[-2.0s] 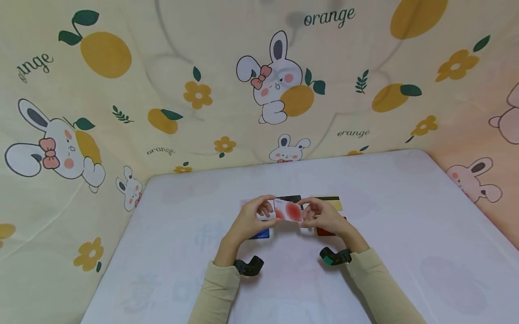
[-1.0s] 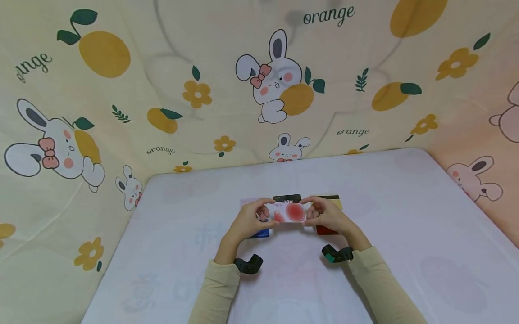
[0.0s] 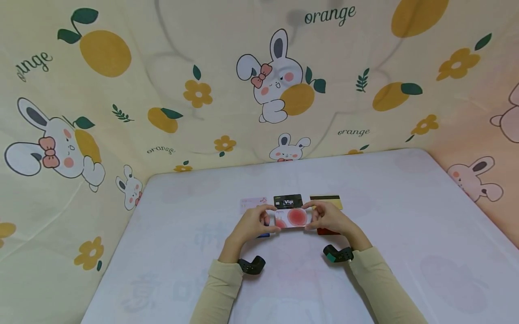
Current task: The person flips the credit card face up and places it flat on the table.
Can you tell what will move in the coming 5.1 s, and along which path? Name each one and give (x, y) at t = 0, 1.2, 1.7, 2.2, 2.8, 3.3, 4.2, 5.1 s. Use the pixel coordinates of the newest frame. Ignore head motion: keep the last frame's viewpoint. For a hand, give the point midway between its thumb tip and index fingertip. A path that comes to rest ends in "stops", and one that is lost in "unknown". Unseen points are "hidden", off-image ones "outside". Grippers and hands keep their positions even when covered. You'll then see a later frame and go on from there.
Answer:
left hand: (283, 220) (284, 226) (284, 226) (284, 226) (285, 224) (302, 217) (319, 202) (319, 203)
right hand: (308, 218) (309, 223) (308, 223) (308, 223) (309, 223) (322, 210) (343, 201) (343, 202)

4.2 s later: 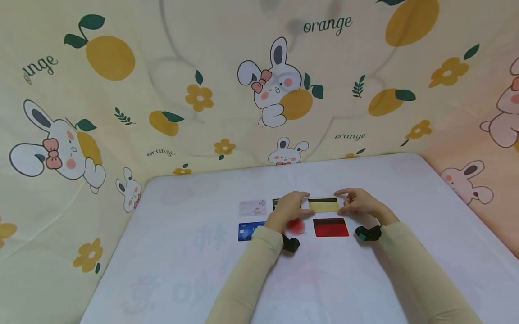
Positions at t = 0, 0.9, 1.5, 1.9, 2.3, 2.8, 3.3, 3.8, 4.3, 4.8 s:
gold card: (324, 205) (324, 204) (325, 201) (324, 201) (323, 200) (320, 196) (320, 192) stops
left hand: (317, 204) (317, 205) (325, 200) (329, 201) (331, 198) (330, 195) (329, 190) (332, 188) (331, 187) (327, 182)
right hand: (341, 203) (340, 204) (342, 200) (339, 201) (336, 200) (332, 197) (328, 201) (329, 208) (328, 208) (325, 204)

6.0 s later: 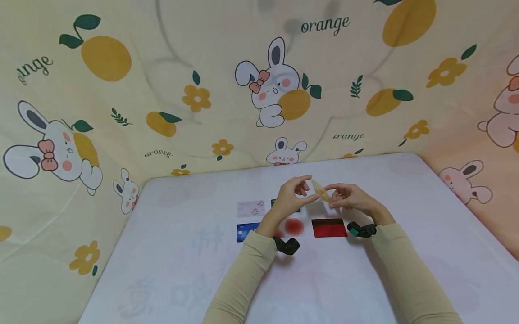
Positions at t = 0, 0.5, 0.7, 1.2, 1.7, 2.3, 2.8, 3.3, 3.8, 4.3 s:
gold card: (320, 191) (321, 194) (321, 195) (322, 196) (322, 200) stops
left hand: (320, 187) (317, 191) (316, 192) (316, 195) (315, 199) (314, 202) stops

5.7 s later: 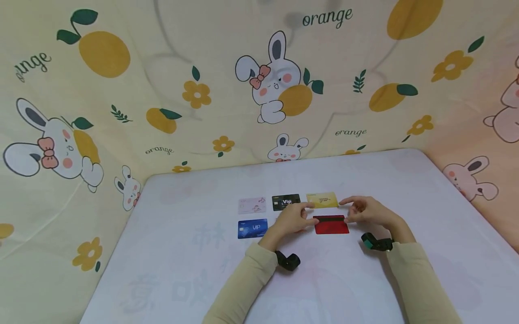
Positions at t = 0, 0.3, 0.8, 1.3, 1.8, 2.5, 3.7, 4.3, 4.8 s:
red VIP card: (331, 224) (331, 224) (330, 224) (330, 224) (330, 224) (329, 224) (331, 214) (331, 211) (328, 210)
right hand: (347, 212) (348, 217) (348, 222) (348, 223) (348, 224) (347, 223) (348, 210) (345, 205) (342, 206)

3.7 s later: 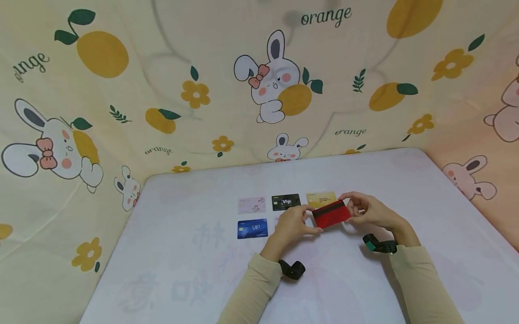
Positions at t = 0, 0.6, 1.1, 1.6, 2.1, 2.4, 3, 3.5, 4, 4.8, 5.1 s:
red VIP card: (331, 214) (330, 211) (328, 210) (324, 211) (323, 211) (322, 212) (319, 206) (320, 203) stops
left hand: (323, 221) (324, 218) (326, 212) (333, 210) (334, 209) (334, 208) (326, 201) (326, 199) (325, 197) (319, 197) (320, 198)
right hand: (348, 210) (345, 205) (342, 206) (337, 208) (336, 209) (335, 210) (329, 211) (325, 216) (326, 214) (333, 208) (335, 207)

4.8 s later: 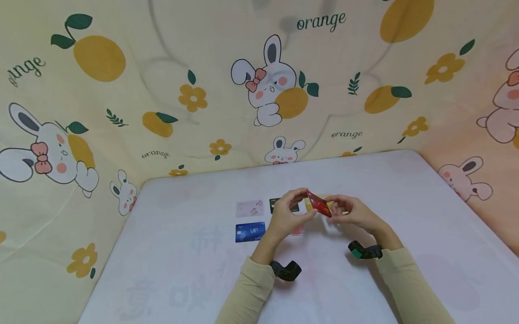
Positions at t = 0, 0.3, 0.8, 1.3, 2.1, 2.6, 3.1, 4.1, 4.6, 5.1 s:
red VIP card: (319, 203) (321, 204) (321, 203) (322, 203) (323, 204) (324, 204) (325, 207) (325, 212) (326, 217) (327, 220)
left hand: (317, 199) (317, 200) (317, 202) (316, 204) (316, 205) (317, 206) (317, 209) (316, 214) (318, 220) (319, 222)
right hand: (331, 210) (333, 209) (334, 207) (337, 205) (341, 204) (342, 205) (342, 207) (343, 211) (344, 216) (344, 218)

